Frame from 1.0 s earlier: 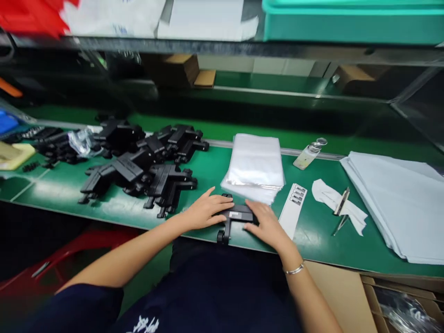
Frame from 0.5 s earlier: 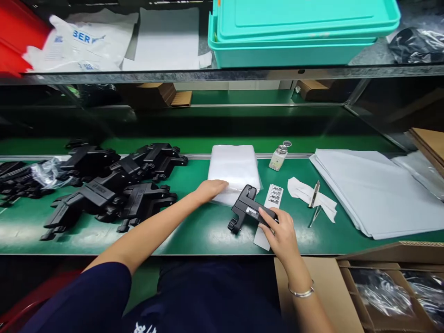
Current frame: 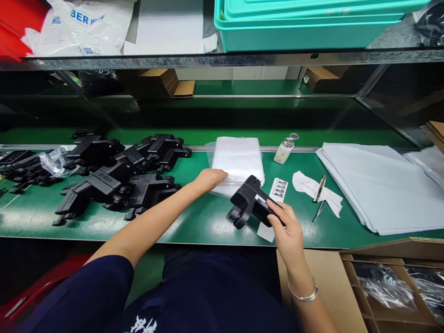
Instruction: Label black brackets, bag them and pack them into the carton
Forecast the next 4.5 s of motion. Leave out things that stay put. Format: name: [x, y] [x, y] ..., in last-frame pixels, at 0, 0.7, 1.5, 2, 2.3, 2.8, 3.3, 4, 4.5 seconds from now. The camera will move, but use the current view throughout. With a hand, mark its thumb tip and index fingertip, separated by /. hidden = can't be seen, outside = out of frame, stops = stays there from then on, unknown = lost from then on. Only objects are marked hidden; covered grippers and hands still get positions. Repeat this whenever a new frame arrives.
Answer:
black plastic bracket: [253, 201] [244, 204] [242, 224] [241, 237] [232, 218] [235, 210] [228, 217] [214, 231] [289, 288]
clear plastic bag: [228, 178] [213, 208] [209, 191] [208, 200] [199, 198] [208, 200] [236, 227] [215, 224] [295, 287]
right hand: [271, 214]/[265, 203] [258, 206]/[251, 201] unknown

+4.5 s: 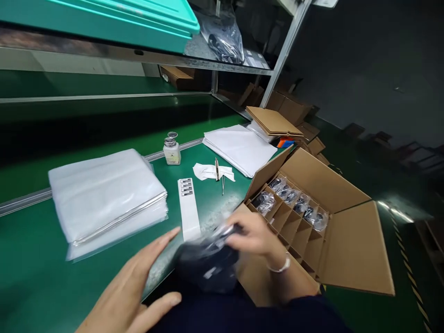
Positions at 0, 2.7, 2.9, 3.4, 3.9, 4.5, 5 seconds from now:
black plastic bracket: hidden hidden [19, 329] [151, 242] [104, 273] [107, 264] [100, 281]

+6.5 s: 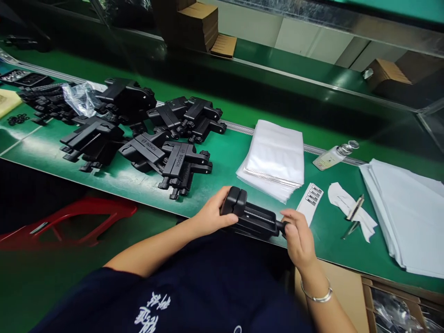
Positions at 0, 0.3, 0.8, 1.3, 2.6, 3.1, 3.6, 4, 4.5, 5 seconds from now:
black plastic bracket: [248, 216] [250, 211] [257, 209] [244, 190] [265, 215] [257, 213] [241, 219] [245, 214] [244, 203] [250, 203]
white label backing strip: [307, 207] [307, 207] [307, 207] [307, 207] [307, 207] [307, 207] [307, 207] [307, 207] [302, 217] [310, 219]
left hand: [240, 217]/[239, 193] [240, 222]/[236, 194] [239, 190]/[245, 186] [224, 173]/[233, 182] [238, 229]/[246, 190] [237, 192]/[246, 206] [247, 189]/[260, 201] [247, 185]/[253, 193] [244, 186]/[241, 176] [312, 217]/[312, 202]
right hand: [287, 223]/[277, 213] [293, 213]/[275, 205] [283, 213]/[277, 213] [249, 241]/[242, 226] [281, 233]/[286, 206] [281, 218]/[279, 211] [245, 232]/[253, 215] [330, 213]/[331, 207] [308, 204]/[316, 194] [315, 217]/[313, 205]

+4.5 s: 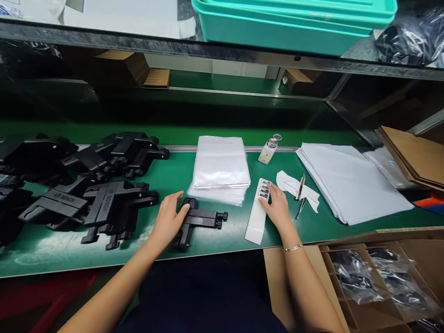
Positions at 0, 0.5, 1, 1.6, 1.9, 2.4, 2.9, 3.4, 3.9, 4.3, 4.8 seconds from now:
white label backing strip: [258, 212] [260, 212] [252, 223] [267, 215] [268, 204] [262, 206] stops
small barcode label: hidden hidden [267, 204] [282, 192] [273, 188] [208, 222] stops
left hand: [189, 203]/[187, 194] [258, 209]/[257, 195] [264, 204]/[264, 199] [261, 217]/[264, 200] [200, 200]/[208, 191] [197, 215]/[204, 203] [196, 214]/[203, 203] [197, 215]/[203, 203] [197, 215]/[203, 203] [197, 214]/[203, 203] [197, 237]/[207, 229]
right hand: [261, 197]/[266, 186] [265, 207]/[260, 198] [263, 213]/[268, 199] [278, 211]/[279, 199] [267, 206]/[272, 192] [211, 214]/[214, 222] [210, 214]/[214, 222] [209, 214]/[214, 222] [210, 214]/[214, 222] [209, 215]/[214, 222] [215, 215]/[215, 214]

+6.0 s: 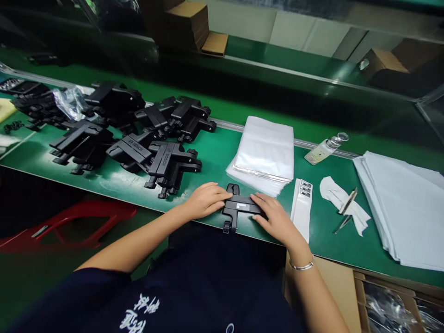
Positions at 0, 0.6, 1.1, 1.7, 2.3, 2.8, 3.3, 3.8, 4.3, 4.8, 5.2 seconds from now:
black plastic bracket: [239, 206] [281, 208] [284, 211] [266, 214] [271, 211] [279, 212] [277, 206] [280, 213] [278, 224] [276, 235] [275, 244]
clear plastic bag: [266, 148] [273, 149] [275, 146] [249, 189] [241, 187] [243, 196] [244, 197] [245, 199] [244, 206] [262, 196] [275, 192]
small barcode label: [243, 206] [284, 214] [287, 217] [270, 220] [274, 221] hidden hidden hidden hidden hidden [284, 245]
left hand: [225, 200]/[234, 196] [255, 168]/[254, 170] [245, 162]/[242, 164] [255, 199]/[259, 181] [241, 222]/[247, 219] [242, 240]/[253, 223] [248, 232]/[257, 212] [229, 213]/[236, 212] [229, 208]/[234, 209] [244, 198]/[253, 192] [258, 202]/[267, 195]
right hand: [254, 212]/[249, 196] [295, 229]/[301, 214] [298, 231]/[305, 218] [282, 232]/[294, 221] [287, 235]/[298, 229] [299, 223]/[295, 209] [297, 217]/[287, 206] [294, 223]/[284, 210] unknown

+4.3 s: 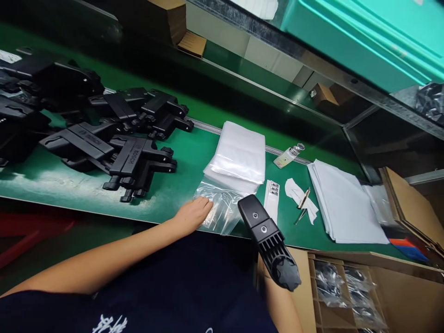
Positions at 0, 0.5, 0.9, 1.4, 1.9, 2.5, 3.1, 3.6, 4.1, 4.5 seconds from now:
black plastic bracket: [253, 219] [251, 230] [250, 238] [276, 254] [265, 259] [252, 220] [216, 210] [205, 214] [234, 234] [346, 323]
clear plastic bag: [222, 205] [242, 194] [250, 190] [245, 203] [235, 194] [229, 198] [231, 213] [215, 208] [240, 224] [345, 329]
small barcode label: hidden hidden [257, 238] [289, 250] [279, 255] hidden hidden [203, 219] hidden hidden
left hand: [206, 209]/[210, 210] [222, 197]/[231, 192] [234, 201]/[242, 194] [229, 213]/[233, 212] [223, 209]/[231, 203] [231, 221]/[240, 214] [254, 262]/[267, 262] [211, 206]/[218, 184] [227, 240]/[237, 221] [270, 264]/[284, 249]

